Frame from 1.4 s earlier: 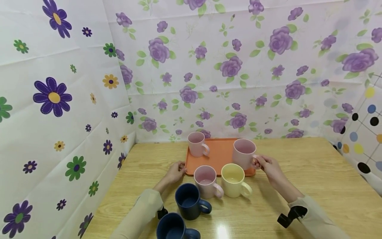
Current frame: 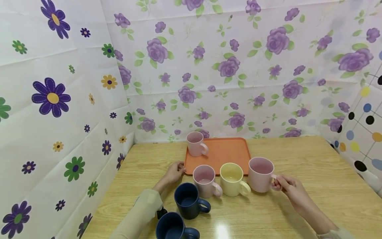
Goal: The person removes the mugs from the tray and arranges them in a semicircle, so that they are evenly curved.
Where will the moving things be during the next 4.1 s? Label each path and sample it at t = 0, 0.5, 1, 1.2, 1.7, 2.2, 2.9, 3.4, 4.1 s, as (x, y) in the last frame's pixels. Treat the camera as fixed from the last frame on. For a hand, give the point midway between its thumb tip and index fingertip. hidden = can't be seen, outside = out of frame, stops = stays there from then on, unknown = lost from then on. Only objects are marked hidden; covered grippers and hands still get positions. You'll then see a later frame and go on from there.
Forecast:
pink mug: (261, 175) (262, 179) (262, 180) (262, 180) (262, 180) (262, 180) (266, 187) (262, 190) (262, 190)
right hand: (269, 177) (270, 181) (269, 187) (268, 189) (271, 170) (264, 166) (276, 196) (248, 160) (207, 147)

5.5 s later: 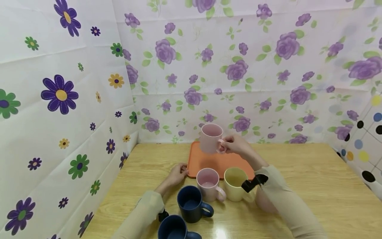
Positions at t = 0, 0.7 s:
pink mug: (211, 139) (241, 159)
right hand: (217, 144) (252, 166)

